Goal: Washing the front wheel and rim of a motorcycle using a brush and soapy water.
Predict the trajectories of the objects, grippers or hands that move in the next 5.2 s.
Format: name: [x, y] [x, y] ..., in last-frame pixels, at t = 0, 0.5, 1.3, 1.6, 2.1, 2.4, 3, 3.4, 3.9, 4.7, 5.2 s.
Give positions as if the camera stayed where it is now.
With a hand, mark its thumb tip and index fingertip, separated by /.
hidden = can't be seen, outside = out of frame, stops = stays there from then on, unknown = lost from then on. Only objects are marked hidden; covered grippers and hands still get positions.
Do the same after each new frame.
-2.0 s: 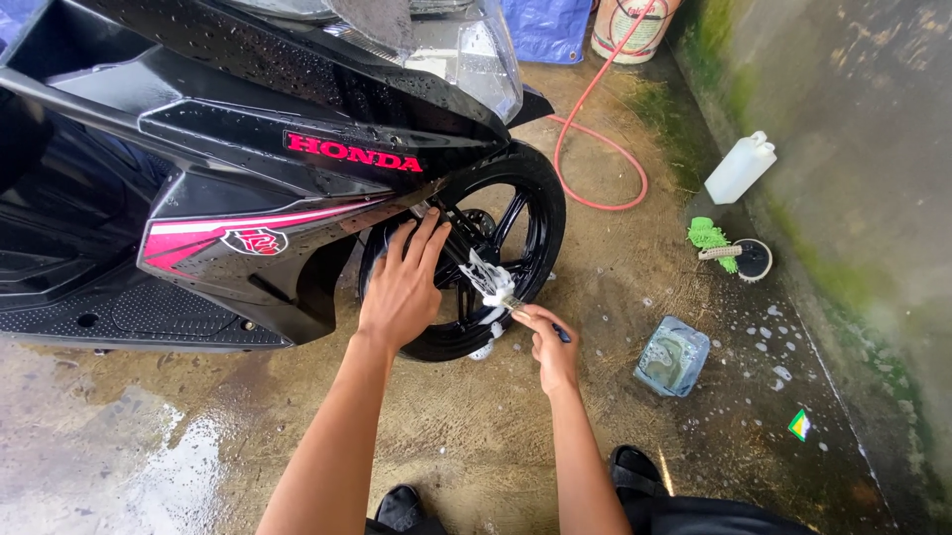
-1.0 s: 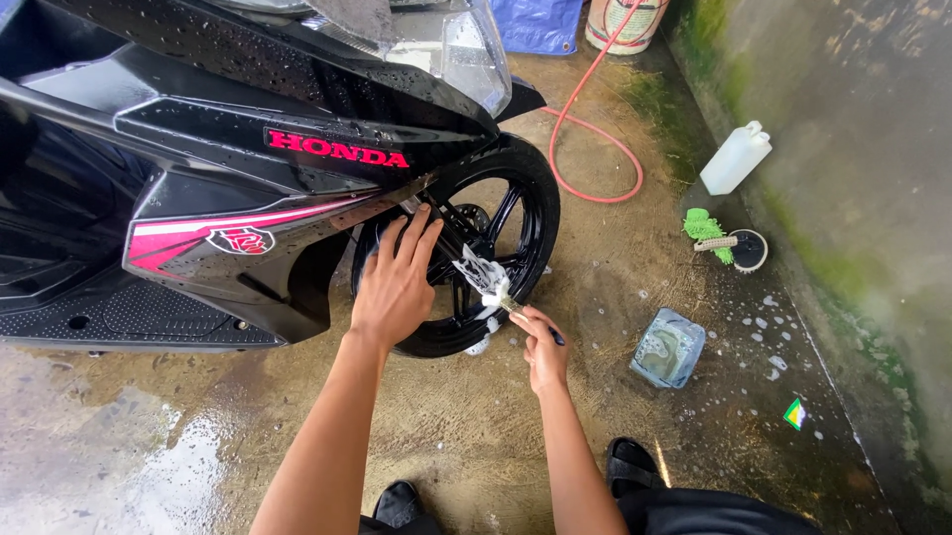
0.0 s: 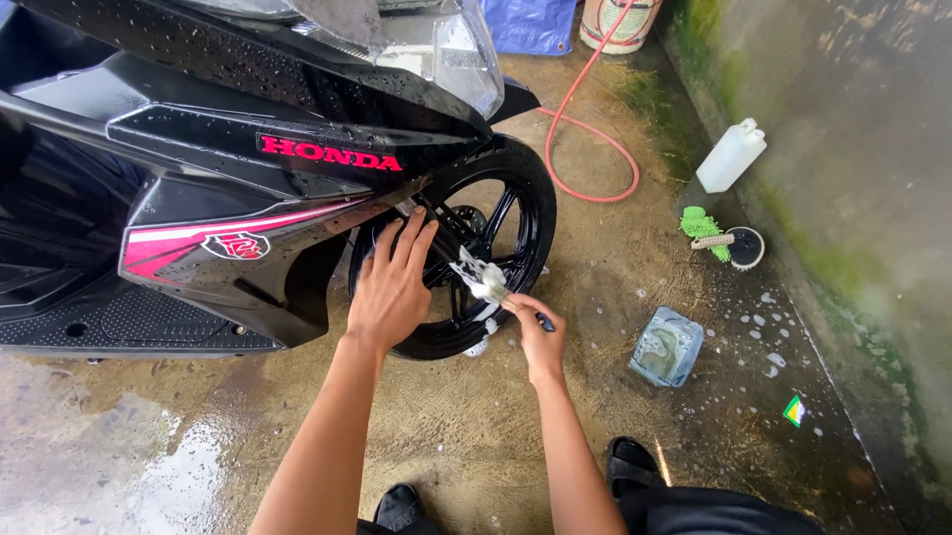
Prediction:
small paintbrush with dark handle: [515, 302] [510, 304] [514, 301] [516, 301] [510, 300] [505, 298] [502, 298] [497, 294] stops
right hand: [521, 310]/[512, 297] [505, 315]/[497, 299] [511, 309]/[504, 292] [513, 305]/[505, 289] [508, 307]/[500, 292] [501, 307]/[494, 290] [500, 300]/[496, 284] [498, 299]/[493, 280] [497, 303]/[489, 285] [504, 296]/[501, 278] [509, 298]/[503, 281]

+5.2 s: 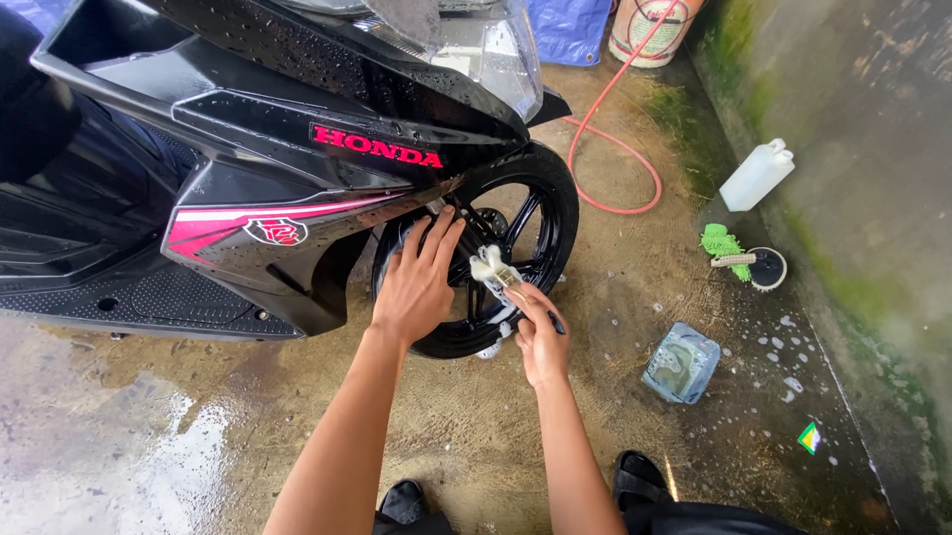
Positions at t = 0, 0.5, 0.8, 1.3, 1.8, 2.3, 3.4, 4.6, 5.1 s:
small paintbrush with dark handle: [521, 293] [522, 296] [528, 304] [528, 306] [533, 315] [532, 313] [535, 307] [536, 320] [535, 323]
right hand: [528, 302]/[524, 284] [528, 305]/[524, 287] [532, 309]/[529, 295] [532, 312]/[530, 295] [535, 320]/[530, 307] [530, 318]/[527, 306] [534, 317]/[529, 302] [532, 322]/[534, 314] [534, 324]/[534, 317]

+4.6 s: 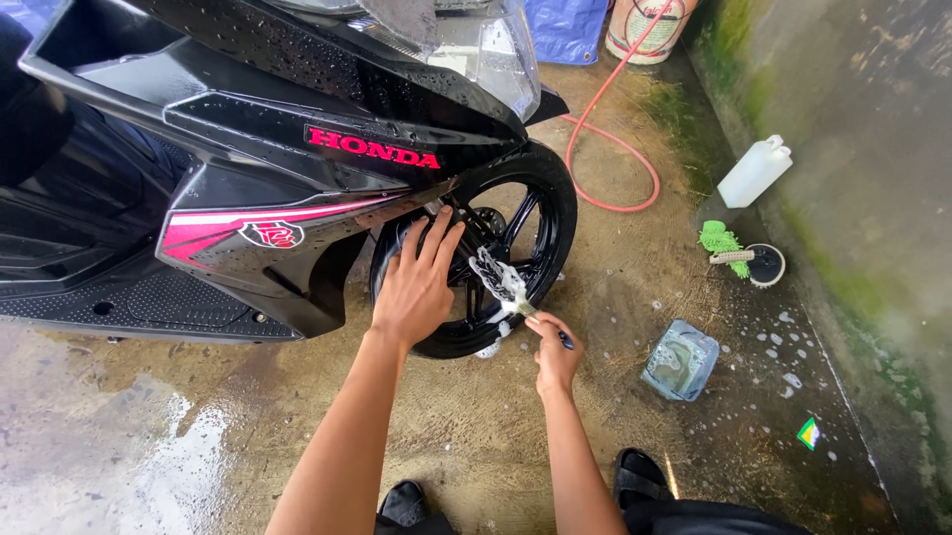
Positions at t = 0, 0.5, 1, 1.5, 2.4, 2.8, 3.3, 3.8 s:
right hand: [533, 322]/[535, 314] [536, 324]/[535, 316] [519, 319]/[513, 310] [524, 314]/[518, 296] [528, 310]/[526, 299] [540, 316]/[538, 302] [538, 315]/[533, 300] [541, 307]/[534, 292]

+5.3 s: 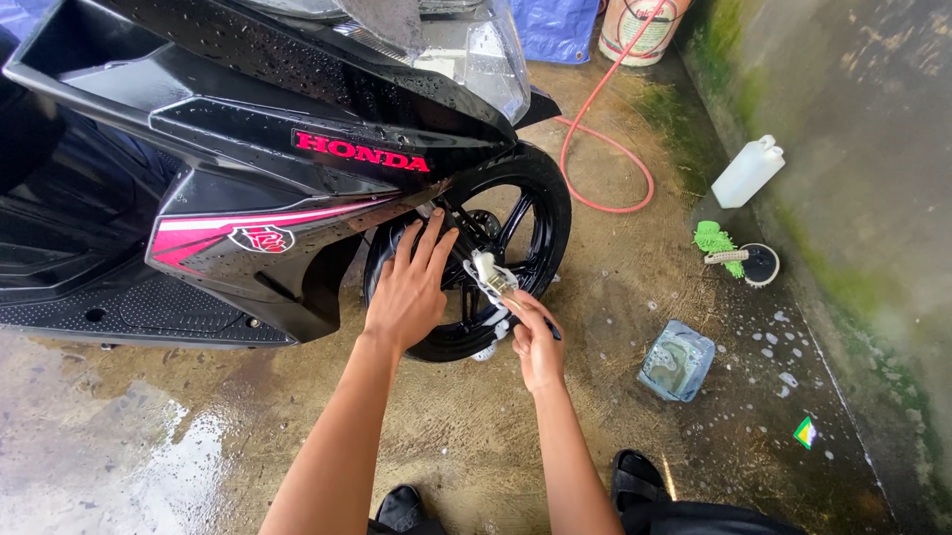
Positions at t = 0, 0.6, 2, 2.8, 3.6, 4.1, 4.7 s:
small paintbrush with dark handle: [516, 299] [510, 300] [511, 299] [518, 311] [529, 323] stops
right hand: [522, 308]/[516, 290] [512, 310]/[509, 298] [516, 303]/[511, 292] [525, 313]/[520, 303] [525, 330]/[522, 318] stops

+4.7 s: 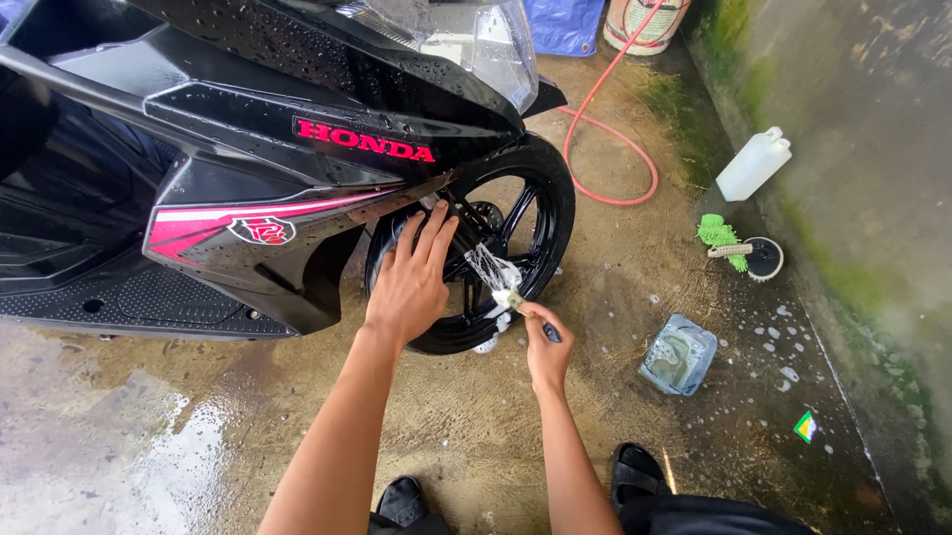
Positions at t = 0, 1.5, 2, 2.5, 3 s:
small paintbrush with dark handle: [528, 314] [517, 286] [508, 266] [501, 307] [512, 283]
left hand: [430, 279]/[451, 217] [428, 275]/[445, 217] [441, 268]/[447, 223] [457, 289]/[468, 244] [423, 274]/[446, 230]
right hand: [526, 317]/[521, 305] [508, 293]/[503, 283] [509, 275]/[508, 267] [486, 304]/[497, 312] [508, 290]/[503, 287]

